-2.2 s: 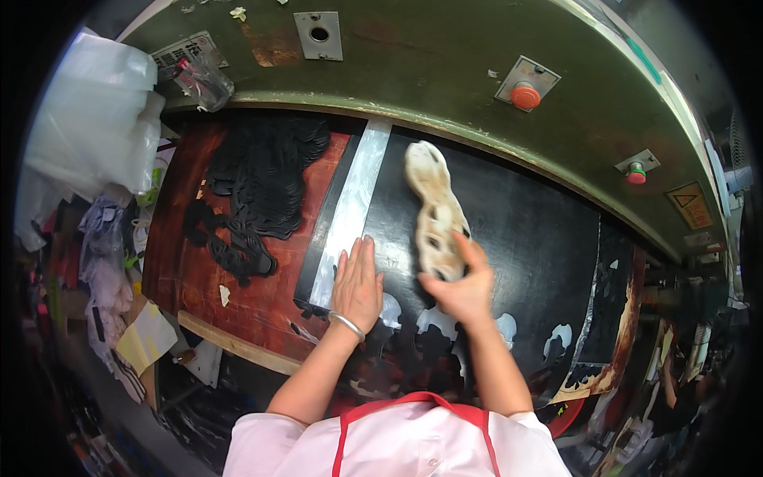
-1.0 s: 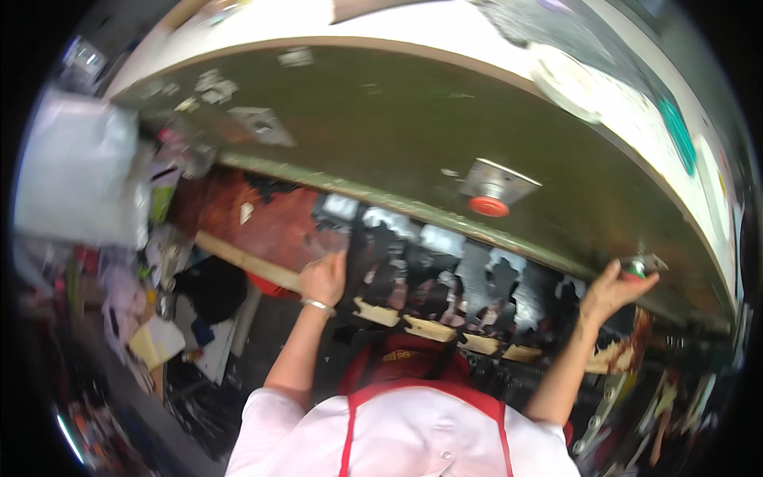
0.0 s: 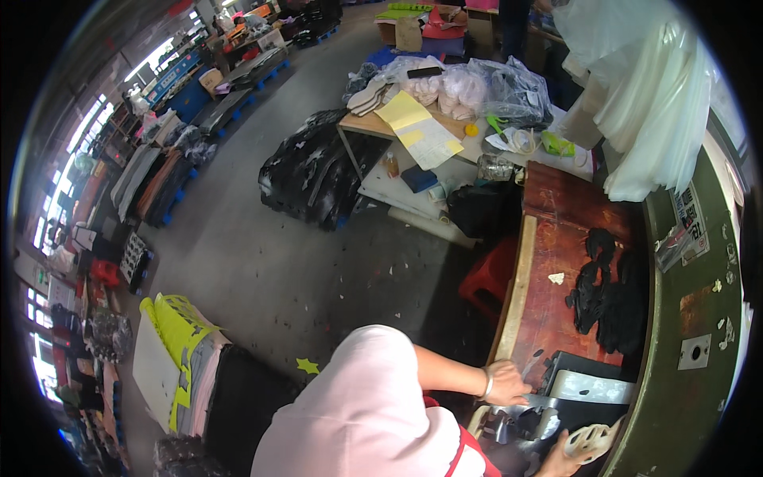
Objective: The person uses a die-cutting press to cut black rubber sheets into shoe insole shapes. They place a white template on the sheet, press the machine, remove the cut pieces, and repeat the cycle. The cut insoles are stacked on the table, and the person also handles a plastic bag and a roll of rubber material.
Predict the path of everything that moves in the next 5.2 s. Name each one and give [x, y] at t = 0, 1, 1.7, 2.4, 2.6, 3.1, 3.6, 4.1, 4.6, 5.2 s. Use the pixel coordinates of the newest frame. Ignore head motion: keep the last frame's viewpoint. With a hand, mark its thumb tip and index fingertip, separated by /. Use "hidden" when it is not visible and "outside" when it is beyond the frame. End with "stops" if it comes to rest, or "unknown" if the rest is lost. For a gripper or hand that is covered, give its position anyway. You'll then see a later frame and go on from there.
white insole-shaped cutting die: [593, 441] outside [570, 468] [576, 450] [578, 445] [581, 433] [548, 457] outside outside outside
black rubber sheet with cutouts: [560, 429] [508, 464] outside [556, 462] outside outside outside outside outside [541, 467]
red-brown sliding press table: [560, 346] [503, 414] [521, 434] [549, 450] outside outside [496, 444] [496, 444] [496, 444] [519, 443]
left hand: [523, 404]/[524, 392] [472, 375]/[463, 366] [516, 373]/[513, 369] [574, 369]/[573, 361] [572, 360]/[572, 356] [556, 351]/[554, 342] [543, 417]/[568, 412] [511, 413]/[542, 411] [547, 410]/[571, 408] [568, 371]/[567, 361]
right hand: [571, 434]/[602, 445] outside [563, 467]/outside unknown

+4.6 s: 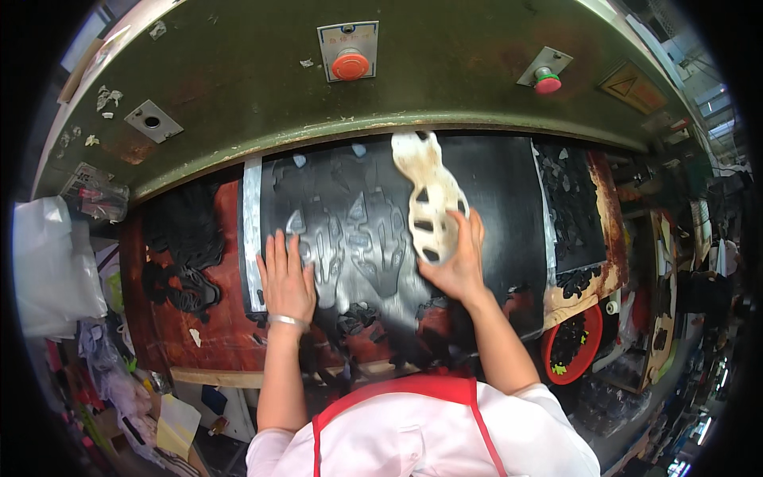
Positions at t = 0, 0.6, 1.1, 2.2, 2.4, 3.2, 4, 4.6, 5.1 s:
white insole-shaped cutting die: [432, 197] [422, 143] hidden [430, 205] [498, 206] [483, 166] [476, 174] [471, 179] [481, 213]
black rubber sheet with cutouts: [399, 244] [388, 208] [382, 211] [420, 255] [420, 250] [418, 229] [464, 182] [420, 229] [392, 249]
red-brown sliding press table: [381, 280] [375, 240] [398, 274] [398, 274] [398, 274] [398, 274] [398, 274] [432, 217] [390, 266]
left hand: [307, 266]/[293, 237] [259, 262]/[254, 261] [250, 254]/[245, 254] [304, 298]/[292, 270] unknown
right hand: [425, 256]/[452, 207] [525, 85]/[574, 85] [525, 165]/[565, 159] [428, 267]/[456, 217] [495, 264]/[524, 225] [456, 202]/[504, 168] [502, 100]/[561, 94] [527, 258]/[523, 263] [485, 246]/[501, 256]

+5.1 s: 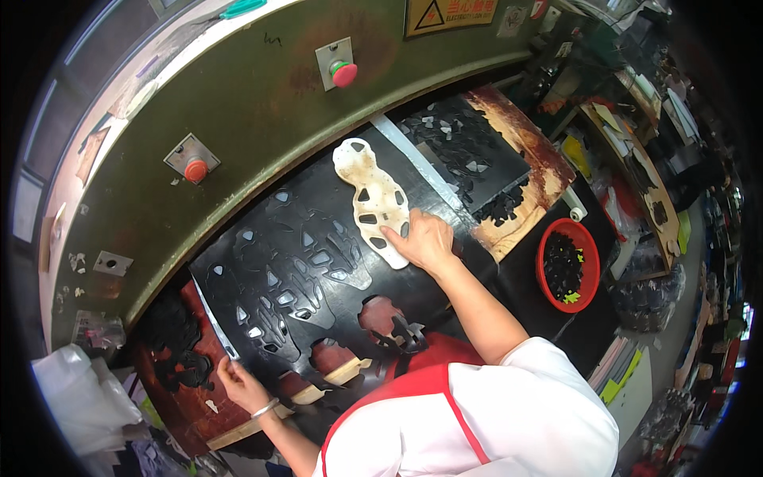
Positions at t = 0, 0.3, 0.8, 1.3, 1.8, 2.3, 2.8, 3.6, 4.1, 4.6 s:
white insole-shaped cutting die: [376, 200] [377, 209] [372, 209] [519, 186] [528, 196] [530, 206] stops
black rubber sheet with cutouts: [328, 268] [335, 254] [345, 261] [345, 261] [345, 261] [345, 261] [345, 261] [345, 261] [356, 290] [338, 329]
bunch of black cut insoles: hidden hidden hidden hidden [402, 231] [403, 246] [309, 219] [394, 303] [167, 209] [298, 290]
left hand: [233, 363]/[227, 357] [255, 285]/[247, 275] [311, 259]/[303, 239] [321, 263]/[312, 240] [431, 290]/[433, 255] [393, 258]/[397, 259] [289, 184]/[302, 196] [398, 316]/[402, 299] [108, 188]/[118, 180] [335, 329]/[340, 319]
right hand: [392, 225]/[415, 226] [428, 238]/[432, 234] [373, 268]/[386, 206] [501, 224]/[528, 195] [511, 234]/[534, 212] [416, 274]/[424, 275] [397, 276]/[399, 284] [424, 283]/[426, 309] [400, 309]/[420, 315] [365, 336]/[379, 345]

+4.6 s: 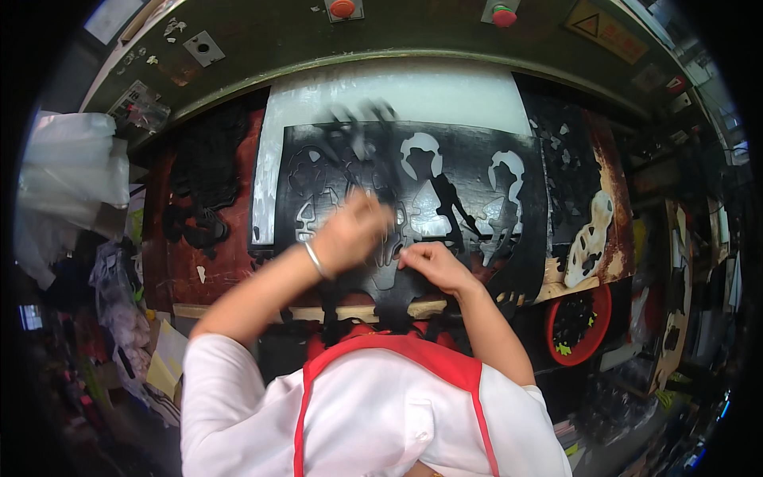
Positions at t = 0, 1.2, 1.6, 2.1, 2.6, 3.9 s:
bunch of black cut insoles: [372, 167] [390, 215] [393, 213] [216, 52] [311, 221] [327, 204]
left hand: [381, 225]/[395, 215] [383, 208]/[396, 218] [391, 217]/[402, 227] [166, 23]/[190, 16] [326, 284]/[331, 275] [330, 211]/[342, 213]
right hand: [397, 252]/[401, 270] [402, 231]/[405, 239] [398, 230]/[399, 229] [420, 231]/[428, 243] [347, 272]/[347, 281] [338, 228]/[355, 232]

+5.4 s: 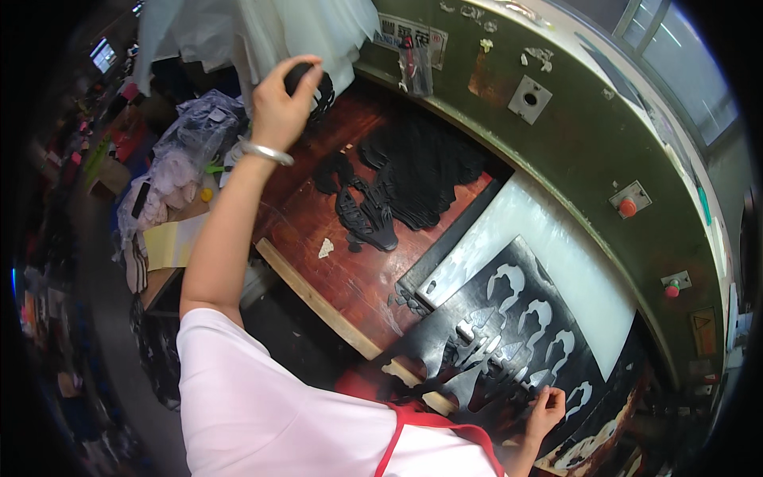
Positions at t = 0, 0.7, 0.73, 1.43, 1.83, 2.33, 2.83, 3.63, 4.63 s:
black rubber sheet with cutouts: [507, 340] [492, 346] [490, 347] [432, 456] outside [151, 364] [180, 350] [180, 350] hidden
left hand: [317, 74]/[311, 68] [416, 331]/[417, 311] [411, 325]/[412, 305] [492, 465]/[500, 453] outside [189, 472]/[190, 473] outside [398, 450]/[410, 438] outside
right hand: [546, 387]/[543, 393] [563, 431]/[562, 432] [561, 430]/[560, 430] outside [140, 454]/[145, 451] [161, 373]/[164, 371] [237, 441]/[236, 438] outside outside

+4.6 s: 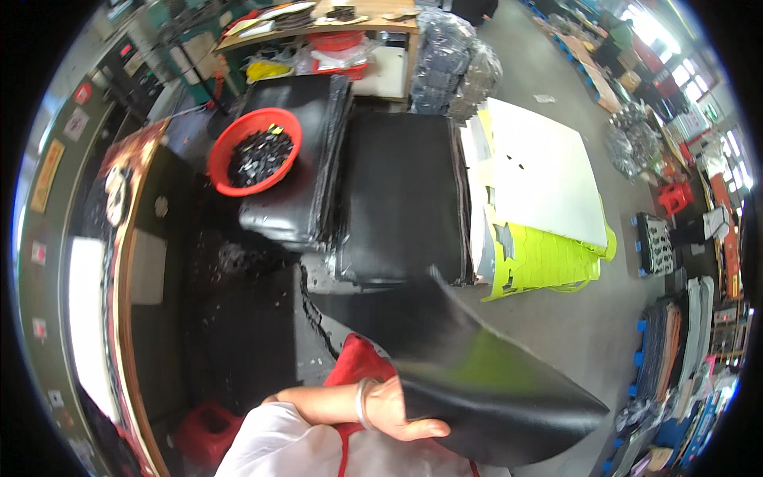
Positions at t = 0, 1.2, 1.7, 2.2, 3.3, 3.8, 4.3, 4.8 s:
white insole-shaped cutting die: [117, 194] [117, 194] [117, 194] [133, 183] [94, 224] [94, 356] [95, 354] [91, 348]
uncut black rubber sheet: [465, 370] [114, 338] [116, 332] [118, 320] [114, 321] [114, 296] stops
red-brown sliding press table: [113, 298] [113, 298] [113, 298] [113, 298] [113, 298] [113, 298] [141, 352] [131, 345]
left hand: [437, 431]/[456, 398] [142, 428]/[134, 431] [96, 397]/[93, 401] [101, 356]/[93, 354] [107, 389]/[100, 389] [110, 379]/[100, 384] [103, 377]/[94, 377] [92, 373]/[88, 372]
right hand: [444, 399]/[446, 393] [125, 252]/[133, 259] [74, 249]/[79, 240] [141, 216]/[136, 183] [93, 229]/[101, 224] [110, 370]/[89, 352] [88, 347]/[84, 336] [86, 339]/[88, 332]

